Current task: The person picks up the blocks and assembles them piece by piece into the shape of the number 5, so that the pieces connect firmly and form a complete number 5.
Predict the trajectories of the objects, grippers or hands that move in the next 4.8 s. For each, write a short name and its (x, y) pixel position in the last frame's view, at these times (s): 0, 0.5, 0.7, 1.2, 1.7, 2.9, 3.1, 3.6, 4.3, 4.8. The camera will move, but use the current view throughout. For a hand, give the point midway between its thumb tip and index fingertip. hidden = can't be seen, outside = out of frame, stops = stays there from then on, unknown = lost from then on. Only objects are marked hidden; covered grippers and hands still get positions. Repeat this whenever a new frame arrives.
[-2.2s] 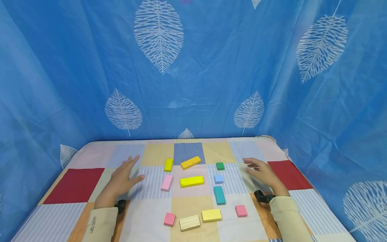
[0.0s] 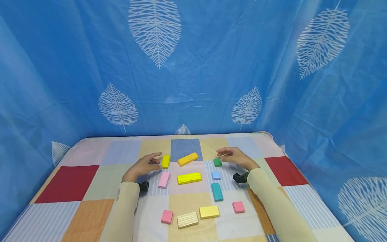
right hand: (220, 156) (215, 154) (212, 153) (207, 153) (201, 152) (196, 156) (196, 157) (198, 158) stops

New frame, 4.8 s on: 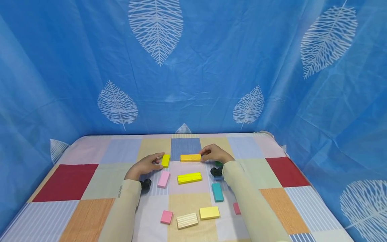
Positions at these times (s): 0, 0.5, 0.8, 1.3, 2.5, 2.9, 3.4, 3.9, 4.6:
short bright yellow block: (166, 161) (166, 161) (167, 160) (170, 161) (176, 161) stops
left hand: (163, 162) (164, 162) (165, 162) (169, 162) (175, 162) stops
right hand: (201, 158) (201, 158) (201, 158) (201, 158) (201, 158) (201, 158) (201, 158) (202, 154) (214, 150)

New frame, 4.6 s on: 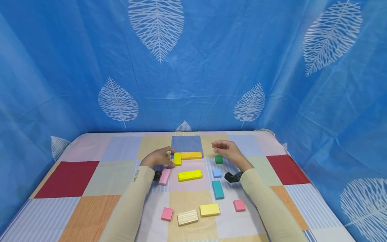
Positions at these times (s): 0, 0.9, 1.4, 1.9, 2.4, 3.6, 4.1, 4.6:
green square block: (219, 159) (219, 159) (219, 159) (218, 159) (213, 157) (207, 154) stops
right hand: (214, 148) (224, 157) (223, 161) (222, 160) (217, 157) (210, 155) stops

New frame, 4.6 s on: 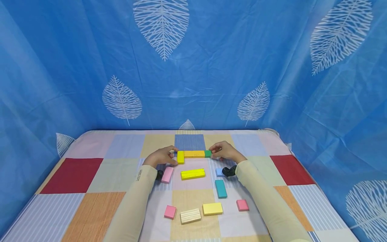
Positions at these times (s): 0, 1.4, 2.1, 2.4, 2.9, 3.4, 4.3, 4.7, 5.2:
left hand: (179, 158) (174, 157) (168, 168) (166, 172) (166, 175) (164, 176) (165, 176) (168, 176) (172, 176)
right hand: (211, 154) (212, 150) (207, 160) (204, 164) (204, 171) (204, 173) (207, 174) (209, 174) (210, 173)

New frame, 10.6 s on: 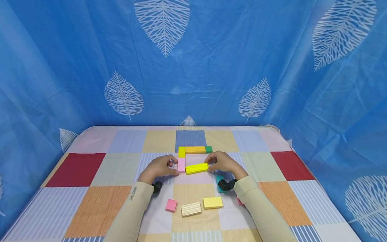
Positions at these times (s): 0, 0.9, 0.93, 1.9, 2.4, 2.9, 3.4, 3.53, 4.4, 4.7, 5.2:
light blue square block: hidden (220, 168) (220, 168) (220, 168) (220, 168) (220, 167) (218, 167) (218, 167) (214, 168) stops
left hand: (178, 170) (177, 167) (177, 167) (175, 177) (175, 195) (169, 207) stops
right hand: (208, 168) (210, 163) (211, 163) (225, 162) (227, 167) (226, 169) (223, 168) (223, 168) (218, 169) stops

